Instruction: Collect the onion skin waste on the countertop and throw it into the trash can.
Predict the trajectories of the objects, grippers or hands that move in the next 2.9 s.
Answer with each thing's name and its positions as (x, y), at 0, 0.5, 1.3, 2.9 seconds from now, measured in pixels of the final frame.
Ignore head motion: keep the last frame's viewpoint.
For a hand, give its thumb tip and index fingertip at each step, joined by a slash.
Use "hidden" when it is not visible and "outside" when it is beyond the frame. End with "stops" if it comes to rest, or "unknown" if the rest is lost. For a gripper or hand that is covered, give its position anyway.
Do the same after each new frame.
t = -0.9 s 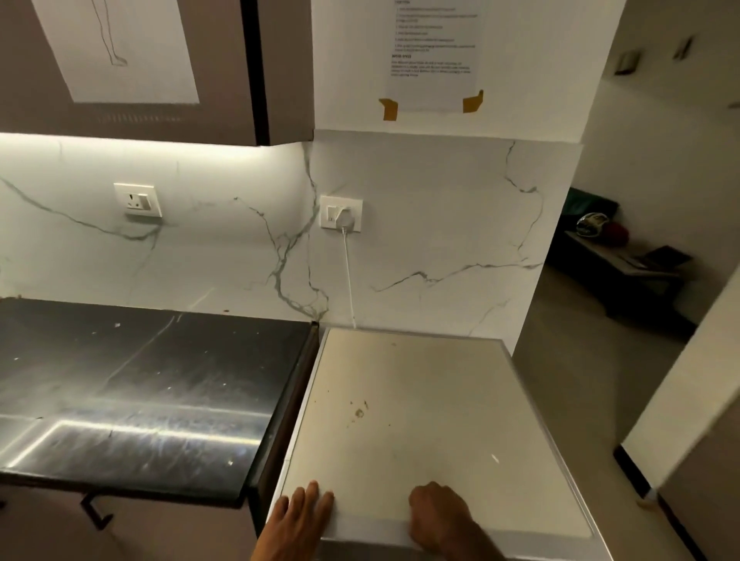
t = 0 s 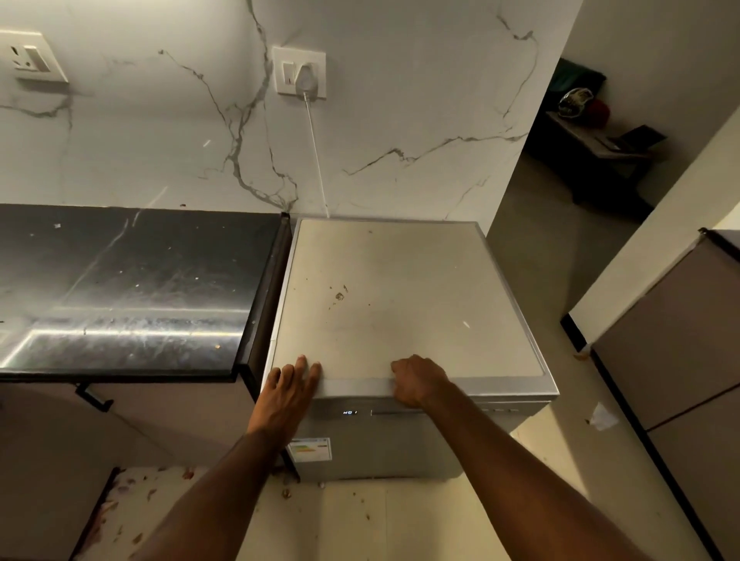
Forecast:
left hand: (276, 432)/(305, 375) (281, 429)/(310, 370) (331, 398)/(314, 373) (303, 117)/(299, 111)
right hand: (405, 385)/(401, 375) (400, 391)/(401, 375) (397, 393)/(399, 373) (327, 216)/(328, 191)

